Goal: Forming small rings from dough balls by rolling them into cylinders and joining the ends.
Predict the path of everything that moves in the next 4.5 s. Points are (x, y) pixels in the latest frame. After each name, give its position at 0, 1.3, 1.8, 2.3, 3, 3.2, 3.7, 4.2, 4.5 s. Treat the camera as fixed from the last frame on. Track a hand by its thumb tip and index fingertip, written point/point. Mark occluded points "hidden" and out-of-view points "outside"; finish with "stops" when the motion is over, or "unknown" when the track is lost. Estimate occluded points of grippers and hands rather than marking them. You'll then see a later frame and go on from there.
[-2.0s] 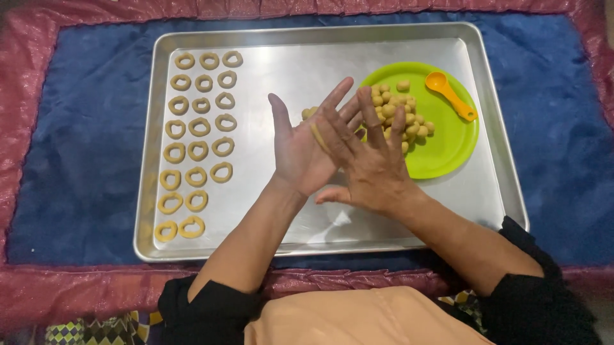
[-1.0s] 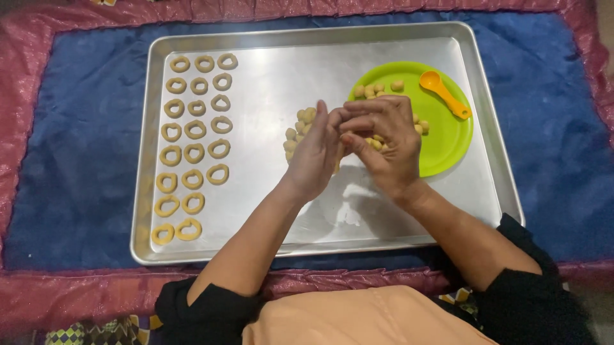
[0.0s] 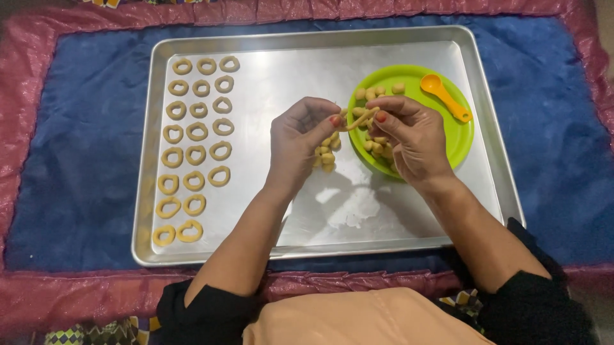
yellow dough piece: (359, 121) (247, 190) (223, 202) stops
left hand: (342, 117)/(340, 111) (242, 187)/(240, 170) (209, 198)/(208, 184) (202, 189)/(202, 178) (313, 97)/(317, 87) (296, 100)/(333, 87) (263, 107)/(329, 76) (260, 105)/(329, 73) (263, 107)/(333, 79)
right hand: (374, 109)/(370, 99) (249, 182)/(252, 174) (226, 190)/(227, 184) (251, 172)/(253, 170) (316, 161)/(324, 144) (326, 147)/(328, 134) (313, 201)/(332, 120) (311, 218)/(311, 145) (308, 218)/(313, 146)

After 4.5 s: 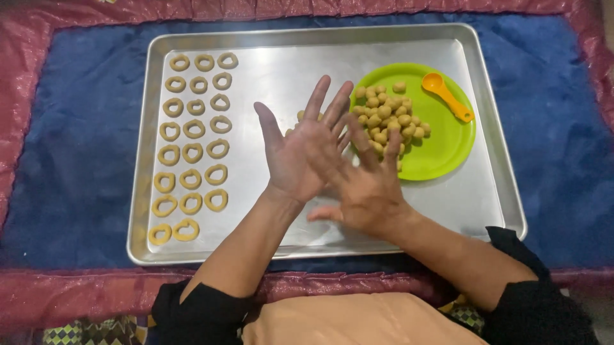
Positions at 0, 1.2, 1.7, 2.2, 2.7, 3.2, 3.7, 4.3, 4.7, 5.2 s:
yellow dough piece: hidden (301, 159) (328, 156) (324, 154) (320, 153) (312, 148) (321, 152) (332, 157) (317, 153) (314, 152)
left hand: (258, 105)/(331, 76) (262, 103)/(335, 83) (263, 101)/(350, 82) (260, 103)/(338, 83) (262, 102)/(348, 83) (264, 102)/(345, 85) (268, 100)/(354, 89) (268, 97)/(355, 85) (260, 99)/(347, 83) (268, 99)/(350, 87)
right hand: (304, 218)/(310, 145) (300, 235)/(292, 164) (323, 198)/(333, 115) (302, 234)/(295, 161) (315, 214)/(318, 132) (304, 218)/(310, 139) (308, 228)/(309, 144) (345, 194)/(345, 109) (312, 218)/(315, 139) (310, 217)/(311, 138)

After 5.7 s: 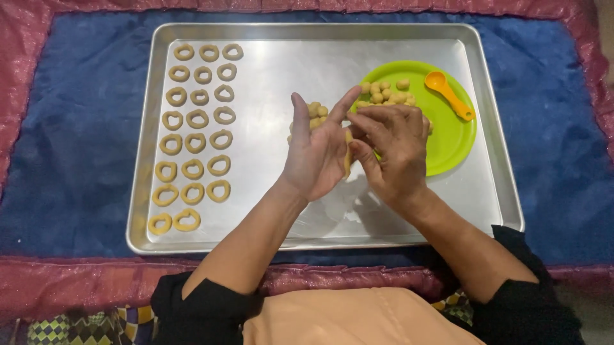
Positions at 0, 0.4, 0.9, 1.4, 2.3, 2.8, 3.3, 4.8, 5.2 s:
yellow dough piece: (347, 153) (357, 141) (342, 123) (363, 134) (304, 147) (220, 218) (219, 217) stops
left hand: (286, 97)/(361, 87) (363, 130)/(372, 133) (340, 106)/(342, 97) (357, 131)/(357, 117) (303, 154)/(302, 137) (207, 219)/(202, 206) (205, 213)/(203, 200) (252, 82)/(316, 53) (250, 82)/(325, 56)
right hand: (349, 144)/(349, 116) (368, 130)/(368, 121) (352, 147)/(359, 120) (374, 122)/(374, 109) (307, 149)/(311, 138) (220, 213)/(221, 207) (233, 203)/(228, 205) (301, 218)/(296, 140) (301, 187)/(311, 108)

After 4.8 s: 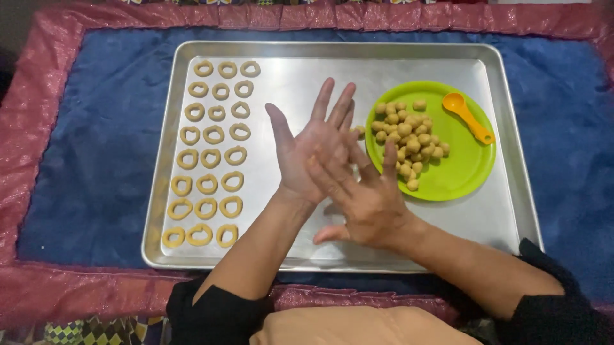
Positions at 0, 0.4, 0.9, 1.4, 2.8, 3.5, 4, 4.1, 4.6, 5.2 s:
yellow dough piece: hidden (326, 146) (312, 159) hidden (310, 157) (309, 158) (309, 157) (325, 151) (328, 152) (326, 146)
left hand: (268, 106)/(332, 78) (267, 106)/(341, 80) (272, 106)/(349, 83) (272, 104)/(349, 79) (274, 104)/(348, 85) (277, 103)/(353, 86) (281, 104)/(354, 90) (282, 104)/(354, 89) (288, 108)/(361, 95) (288, 108)/(362, 94)
right hand: (311, 242)/(309, 164) (313, 209)/(325, 131) (320, 243)/(308, 166) (313, 226)/(315, 148) (316, 237)/(306, 162) (313, 241)/(302, 167) (317, 240)/(305, 162) (322, 220)/(321, 138) (321, 225)/(327, 139) (324, 223)/(328, 140)

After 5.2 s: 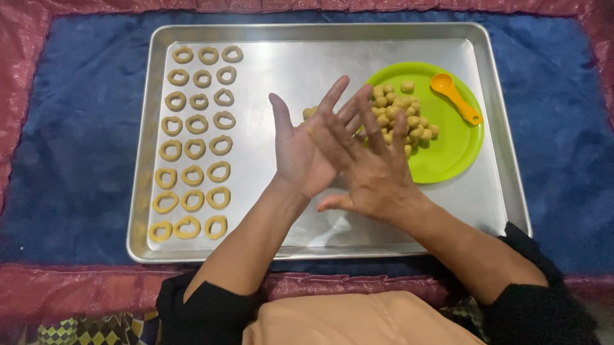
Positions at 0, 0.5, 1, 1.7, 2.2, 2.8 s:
yellow dough piece: (312, 134) (313, 131) (328, 140) (350, 153) (340, 124) (363, 130)
left hand: (270, 95)/(347, 78) (273, 96)/(354, 81) (271, 94)/(352, 77) (356, 113)/(384, 116) (332, 97)/(337, 98) (358, 125)/(360, 120)
right hand: (314, 213)/(314, 127) (314, 211)/(313, 128) (312, 224)/(310, 135) (360, 130)/(361, 117) (349, 145)/(357, 118) (371, 123)/(371, 109)

